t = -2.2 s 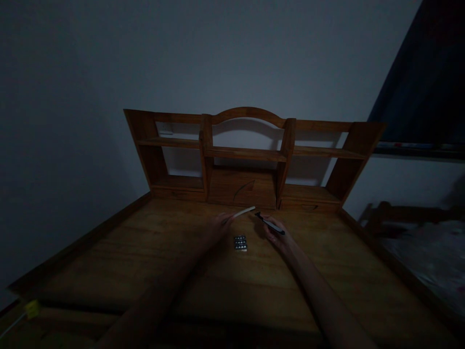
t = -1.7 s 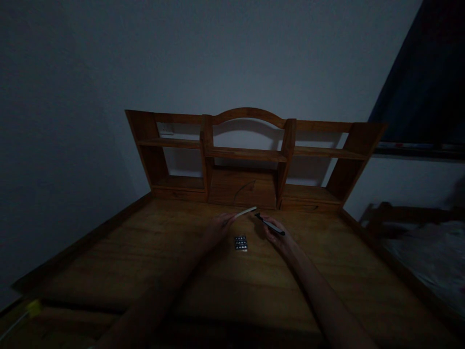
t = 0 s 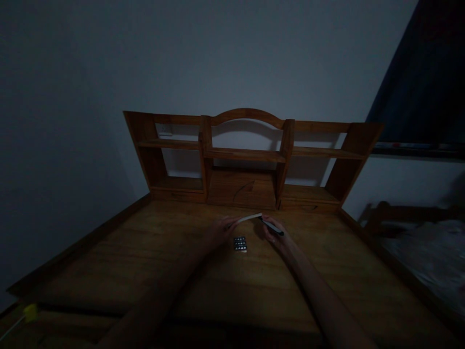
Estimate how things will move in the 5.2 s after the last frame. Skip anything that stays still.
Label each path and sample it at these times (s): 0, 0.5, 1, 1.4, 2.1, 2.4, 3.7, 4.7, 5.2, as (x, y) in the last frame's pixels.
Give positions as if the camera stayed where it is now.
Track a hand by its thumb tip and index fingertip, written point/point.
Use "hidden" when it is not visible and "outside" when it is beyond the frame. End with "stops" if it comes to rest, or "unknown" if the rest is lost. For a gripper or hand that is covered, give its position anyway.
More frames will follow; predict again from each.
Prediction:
white toothbrush with dark bristles: (249, 217) (250, 217) (249, 215) (249, 212) (245, 209) stops
black and silver razor handle: (271, 226) (272, 225) (270, 222) (268, 224) (268, 224) (266, 222) stops
left hand: (237, 222)/(241, 218) (238, 223)/(243, 218) (237, 222)/(242, 216) (236, 221)/(240, 215) (234, 218)/(236, 211) stops
right hand: (267, 219)/(262, 219) (268, 220)/(265, 217) (268, 214)/(266, 215) (265, 216)/(261, 218) (265, 216)/(262, 219) (263, 218)/(264, 218) (262, 218)/(259, 219) (262, 218)/(257, 218) (264, 212)/(265, 229)

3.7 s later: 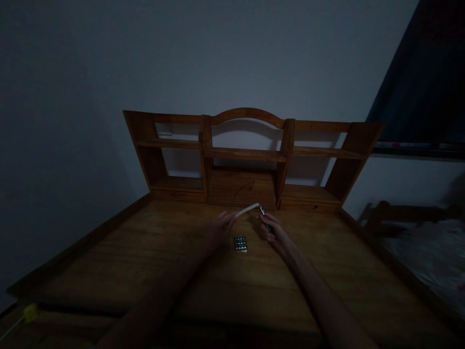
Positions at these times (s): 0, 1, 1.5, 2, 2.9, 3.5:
right hand: (263, 217)/(259, 219) (263, 218)/(257, 217) (265, 212)/(266, 229) (265, 213)/(266, 229) unknown

